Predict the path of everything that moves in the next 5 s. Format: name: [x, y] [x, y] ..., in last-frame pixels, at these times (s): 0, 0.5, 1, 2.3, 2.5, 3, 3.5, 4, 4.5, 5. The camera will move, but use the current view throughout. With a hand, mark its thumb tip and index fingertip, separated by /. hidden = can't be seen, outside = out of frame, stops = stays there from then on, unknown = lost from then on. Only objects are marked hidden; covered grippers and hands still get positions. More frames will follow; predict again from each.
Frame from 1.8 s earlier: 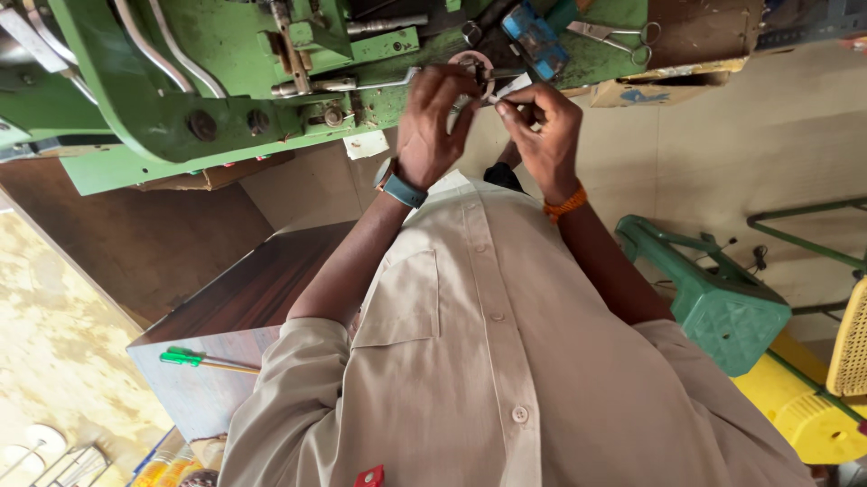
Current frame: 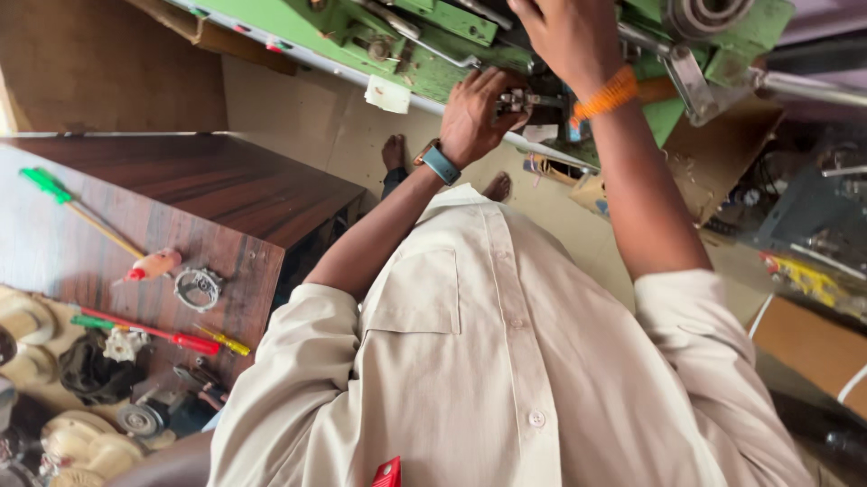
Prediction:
metal winding head with round hub and guide plates: [515, 101] [528, 100] [531, 107] [537, 103] [536, 103] [506, 118] [479, 108] [471, 113] stops
thin metal file: hidden hidden hidden [555, 98] [545, 89] [555, 158] [538, 153] [505, 140] stops
left hand: [523, 114]/[520, 87] [531, 117]/[527, 84] [531, 119]/[532, 90] [536, 117]/[533, 87] [533, 118]/[534, 88] [499, 132]/[518, 105] [474, 128]/[486, 98] [465, 128]/[487, 106] [463, 126]/[474, 106] [468, 127]/[481, 105]
right hand: [530, 18]/[542, 15] outside unknown

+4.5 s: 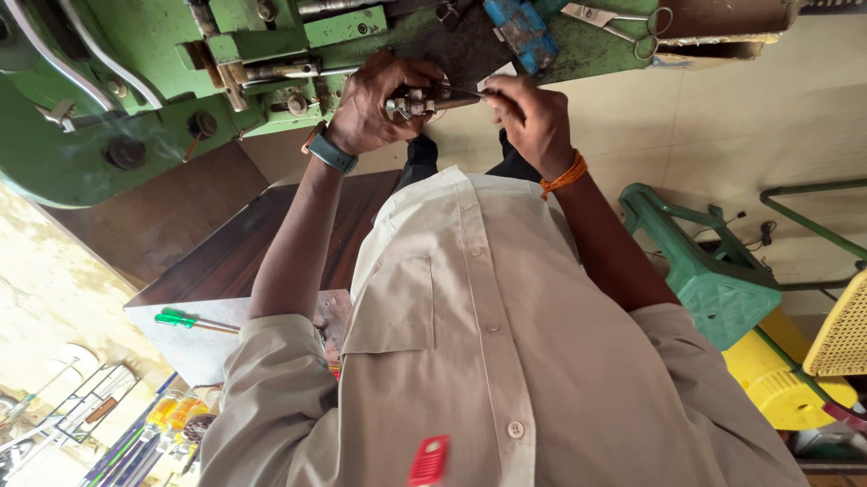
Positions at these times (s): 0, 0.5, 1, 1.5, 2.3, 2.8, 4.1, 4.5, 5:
metal winding head with round hub and guide plates: [417, 101] [421, 98] [428, 95] [434, 89] [440, 82] [425, 87] [432, 83] [436, 79] [428, 89]
thin metal file: [470, 93] [473, 87] [477, 81] [488, 74] [525, 84] [473, 95] [472, 102] [471, 101] [523, 93]
left hand: [423, 109]/[418, 87] [428, 107]/[425, 81] [428, 103]/[432, 78] [441, 109]/[431, 70] [448, 103]/[439, 58] [436, 109]/[410, 48] [448, 91]/[427, 61] [444, 91]/[426, 62] [447, 123]/[408, 54]
right hand: [491, 92]/[490, 82] [489, 101]/[486, 81] [496, 84]/[489, 69] [504, 79]/[501, 74] [542, 95]/[532, 89] [493, 100]/[490, 87] [488, 109]/[493, 94] [489, 107]/[488, 102] [535, 97]/[530, 85]

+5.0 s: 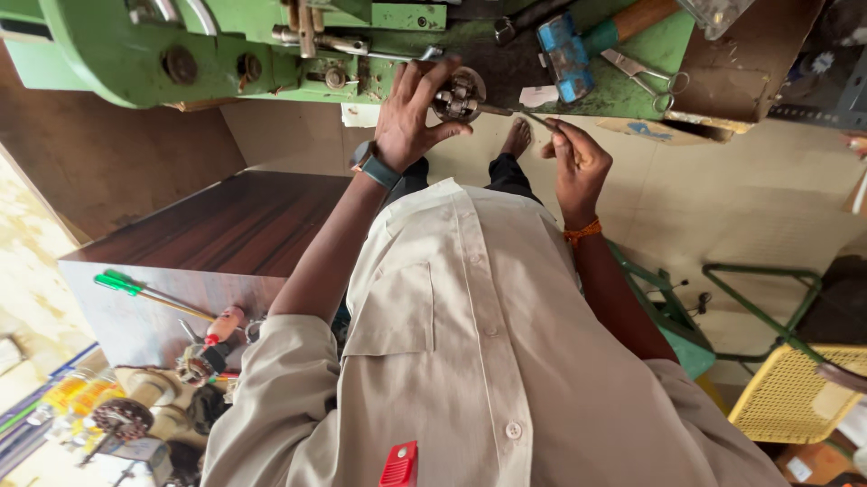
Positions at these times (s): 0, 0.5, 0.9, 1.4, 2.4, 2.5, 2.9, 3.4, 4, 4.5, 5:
metal winding head with round hub and guide plates: [459, 96] [451, 101] [453, 102] [464, 97] [493, 73] [487, 77] [636, 17] outside outside outside outside
thin metal file: [542, 122] [496, 107] [499, 105] [507, 109] [496, 59] [442, 45] [600, 196] [195, 106] hidden hidden hidden
left hand: [469, 133]/[450, 59] [447, 126]/[458, 76] [447, 129]/[462, 81] [462, 122]/[471, 79] [496, 78]/[489, 64] [463, 57]/[466, 38] [538, 189]/[568, 159] [165, 101]/[188, 90] outside outside outside
right hand: [552, 128]/[549, 116] [510, 120]/[514, 106] [515, 113]/[516, 104] [524, 109]/[520, 105] outside [583, 7]/outside [611, 36]/outside unknown

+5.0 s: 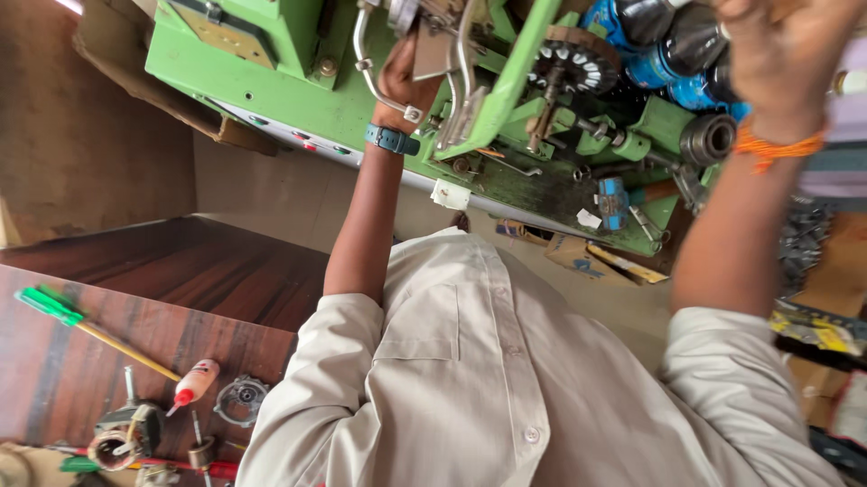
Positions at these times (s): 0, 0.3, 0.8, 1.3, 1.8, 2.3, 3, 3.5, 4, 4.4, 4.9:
round slotted fan stator: [569, 64] [569, 64] [548, 57] [540, 59] [545, 57] [556, 60] [533, 53] [544, 47] [528, 48] [528, 39] [526, 34]
left hand: [411, 36]/[431, 24] [388, 33]/[411, 16] [433, 81]/[448, 61] [470, 63]/[477, 29] [480, 67]/[480, 50] [492, 59]/[496, 33] [495, 68]/[482, 31] [484, 65]/[480, 24] [480, 60]/[483, 49] [488, 58]/[479, 22] [367, 74]/[390, 67]
right hand: [733, 1]/[718, 8] [678, 72]/[660, 75] [587, 61]/[597, 44] [602, 87]/[595, 84] [572, 56]/[575, 31] [561, 63]/[560, 27] [560, 54]/[553, 19] [552, 58]/[548, 17] [554, 48]/[547, 12] [560, 31]/outside [565, 22]/outside

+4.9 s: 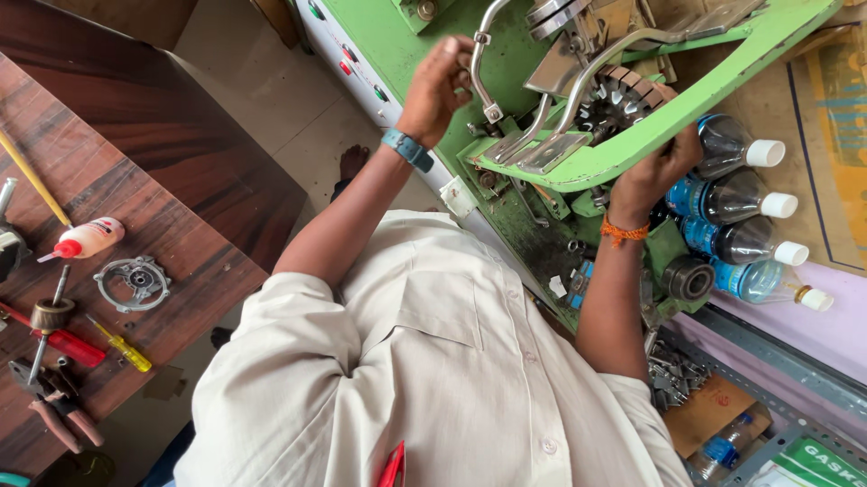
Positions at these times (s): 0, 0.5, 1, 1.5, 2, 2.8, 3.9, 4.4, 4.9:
metal winding head with round hub and guide plates: [569, 57] [569, 57] [569, 57] [569, 57] [569, 57] [601, 15] [554, 51] [493, 39] [502, 27]
steel lever handle: [730, 375] [730, 375] [730, 375] [730, 375] [622, 351] [609, 342] stops
left hand: [451, 40]/[473, 47] [394, 35]/[430, 49] [390, 45]/[433, 63] [452, 21]/[524, 3] [440, 13]/[509, 5] [550, 105]/[585, 59] [542, 59]/[582, 45] [518, 25]/outside outside
right hand: [655, 117]/[661, 85] [612, 84]/[636, 78] [629, 112]/[654, 85] [737, 356]/[713, 363] [605, 387]/[583, 374] [588, 382]/[570, 363] [568, 361]/[552, 348] [563, 349]/[555, 335] [567, 348]/[554, 333]

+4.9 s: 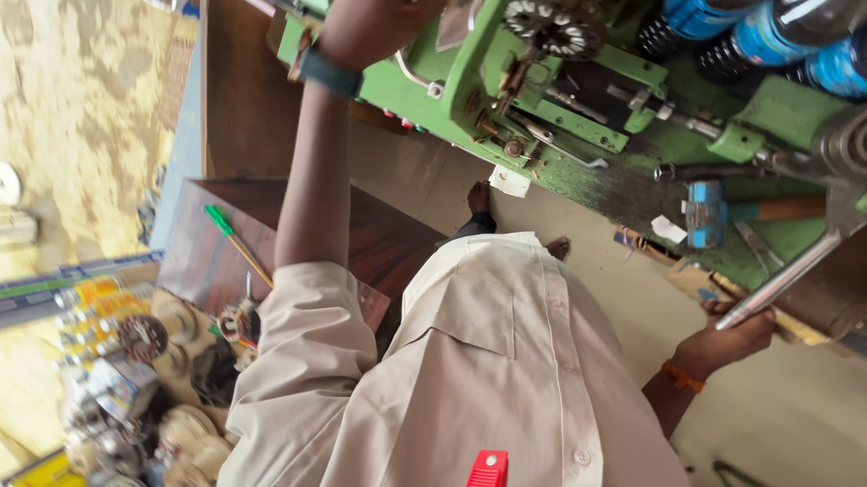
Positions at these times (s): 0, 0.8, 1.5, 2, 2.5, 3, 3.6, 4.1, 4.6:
steel lever handle: [778, 284] [796, 270] [796, 270] [777, 287] stops
left hand: [434, 8]/[426, 6] [624, 142]/[674, 121] [697, 86]/[686, 90] [528, 194]/[531, 181] [479, 100]/[485, 81] [486, 98]/[484, 88] [464, 117]/[462, 87] [473, 121]/[468, 116] [443, 254]/[447, 248]
right hand: [776, 315]/[750, 300] [752, 286]/[751, 281] [764, 290]/[745, 287] outside outside outside/[866, 311] [598, 207]/[592, 207] [658, 232]/[640, 232] [499, 160]/[477, 159]

